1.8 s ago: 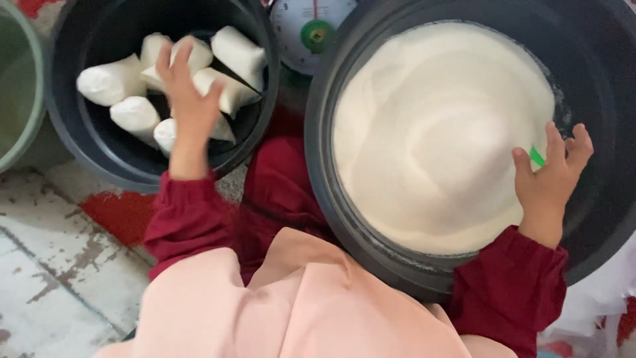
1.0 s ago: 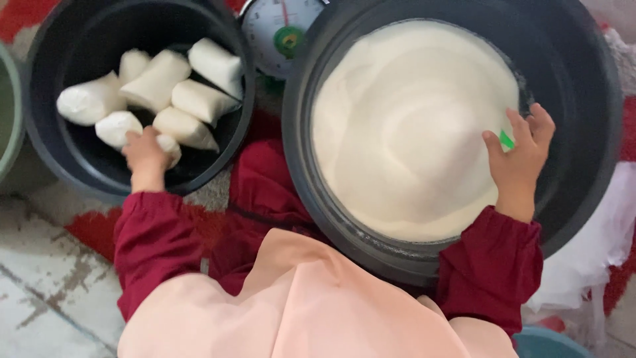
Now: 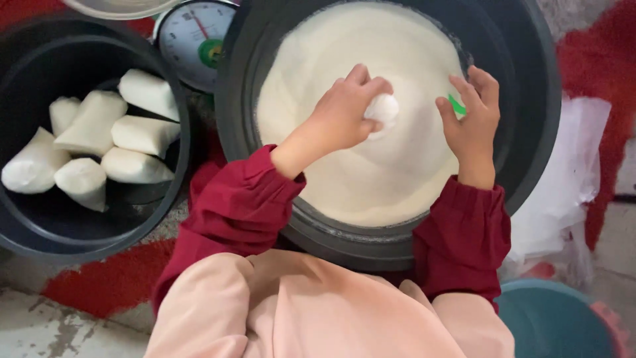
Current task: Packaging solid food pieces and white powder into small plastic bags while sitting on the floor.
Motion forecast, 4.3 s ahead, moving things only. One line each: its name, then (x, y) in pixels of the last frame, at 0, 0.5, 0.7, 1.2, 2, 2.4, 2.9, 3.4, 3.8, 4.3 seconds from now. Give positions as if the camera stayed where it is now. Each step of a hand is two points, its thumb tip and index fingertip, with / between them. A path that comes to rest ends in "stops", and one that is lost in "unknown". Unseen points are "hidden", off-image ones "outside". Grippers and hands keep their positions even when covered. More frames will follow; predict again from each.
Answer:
small plastic bag of white powder: (383, 112) (411, 97) (416, 97) (420, 103) (412, 109) (419, 104) (415, 112) stops
left hand: (373, 124)/(387, 92) (409, 94)/(410, 67) (394, 101)/(404, 91) (406, 99)/(401, 102) (403, 102)/(406, 103) (405, 107)/(399, 106) (401, 109)/(403, 107) (402, 107)/(407, 109) (405, 105)/(422, 96) (416, 92)/(409, 91)
right hand: (440, 99)/(451, 78) (388, 136)/(429, 69) (387, 129)/(425, 70) (389, 132)/(419, 73) (417, 103)/(418, 102) (418, 103)/(419, 100) (423, 104)/(421, 100) (430, 105)/(430, 104) (429, 103)/(426, 103) (413, 114)/(436, 104)

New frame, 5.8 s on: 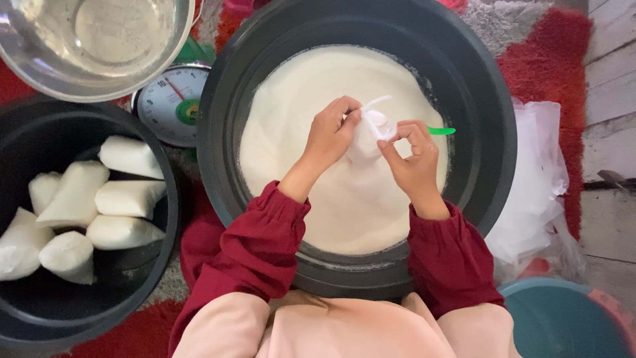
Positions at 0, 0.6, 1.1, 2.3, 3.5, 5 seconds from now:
small plastic bag of white powder: (370, 137) (373, 141) (374, 149) (370, 145) (367, 147) (362, 148)
left hand: (359, 115)/(364, 114) (374, 118)/(364, 127) (379, 135)/(373, 128) (366, 113)/(372, 121) (353, 112)/(364, 139) (350, 107)/(357, 143)
right hand: (379, 138)/(390, 142) (395, 137)/(401, 139) (379, 148)/(401, 130) (391, 134)/(400, 137) (375, 147)/(390, 131) (395, 143)/(397, 133)

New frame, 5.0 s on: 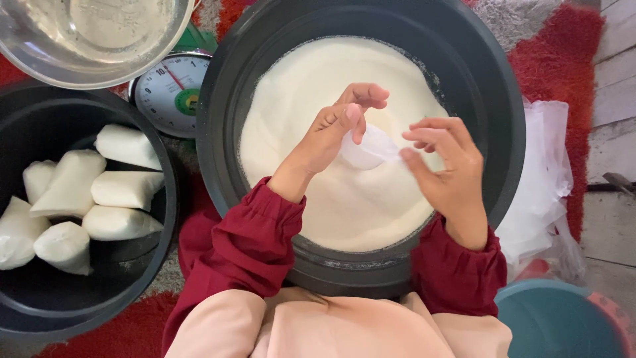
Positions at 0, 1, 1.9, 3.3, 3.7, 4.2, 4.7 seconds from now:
small plastic bag of white powder: (367, 148) (376, 152) (382, 147) (379, 147) (376, 147) (379, 145) (353, 134)
left hand: (355, 106)/(362, 143) (361, 118)/(365, 152) (368, 115)/(381, 118) (377, 172)/(379, 104) (360, 144)/(356, 102) (387, 145)/(391, 138) (291, 95)/(319, 114)
right hand: (401, 144)/(404, 134) (414, 136)/(414, 130) (422, 158)/(405, 119) (431, 158)/(408, 135) (431, 159)/(411, 126) (422, 161)/(432, 115) (406, 130)/(394, 129)

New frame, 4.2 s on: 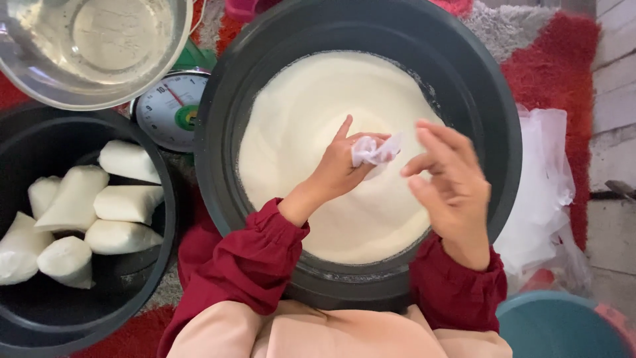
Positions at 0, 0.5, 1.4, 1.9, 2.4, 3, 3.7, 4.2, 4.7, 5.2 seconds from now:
small plastic bag of white powder: (374, 157) (348, 147) (344, 135) (350, 134) (351, 132) (411, 125) (420, 129) (429, 126) (436, 121) (441, 121)
left hand: (381, 158)/(385, 151) (287, 111)/(315, 129) (266, 100)/(279, 116) (280, 105)/(287, 118) (283, 104)/(286, 117) (345, 132)/(361, 135) (350, 142)/(377, 127) (358, 123)/(364, 120) stops
right hand: (413, 174)/(420, 130) (400, 142)/(389, 141) (380, 170)/(416, 104) (371, 165)/(401, 109) (353, 171)/(364, 137) (460, 128)/(412, 106) (475, 117)/(439, 107) (483, 118)/(450, 102) (492, 121)/(459, 101) (497, 124)/(464, 100)

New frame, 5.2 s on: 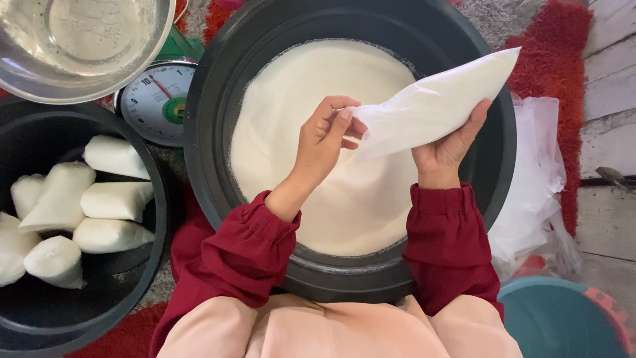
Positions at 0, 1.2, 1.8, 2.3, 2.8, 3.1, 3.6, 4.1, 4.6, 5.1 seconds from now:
small plastic bag of white powder: (435, 105) (439, 104) (445, 104) (451, 103) (453, 104) (453, 103) (458, 103) (460, 104) (463, 103) (466, 103)
left hand: (346, 111)/(357, 106) (362, 112)/(360, 111) (363, 112)/(362, 110) (361, 119)/(360, 116) stops
right hand: (492, 107)/(459, 83) (499, 109)/(469, 83) (500, 110)/(472, 83) (501, 112)/(483, 84) (501, 113)/(484, 83) (509, 114)/(489, 83) (515, 122)/(499, 85) (518, 123)/(506, 84) (519, 124)/(507, 82) (521, 125)/(516, 83)

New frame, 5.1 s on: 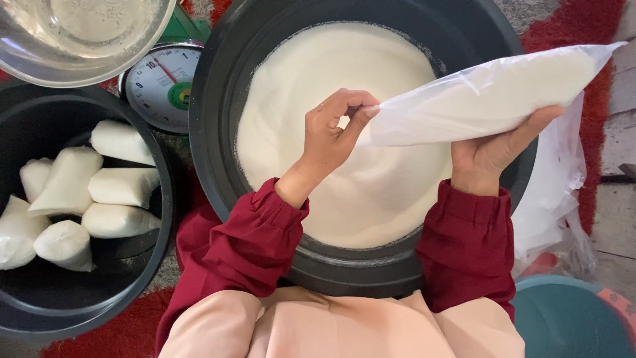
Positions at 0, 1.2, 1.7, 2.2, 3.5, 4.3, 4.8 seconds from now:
right hand: (552, 121)/(546, 75) (552, 123)/(550, 76) (553, 124)/(552, 79) (555, 129)/(555, 81) (561, 131)/(559, 79) (564, 134)/(570, 87) (563, 134)/(565, 86)

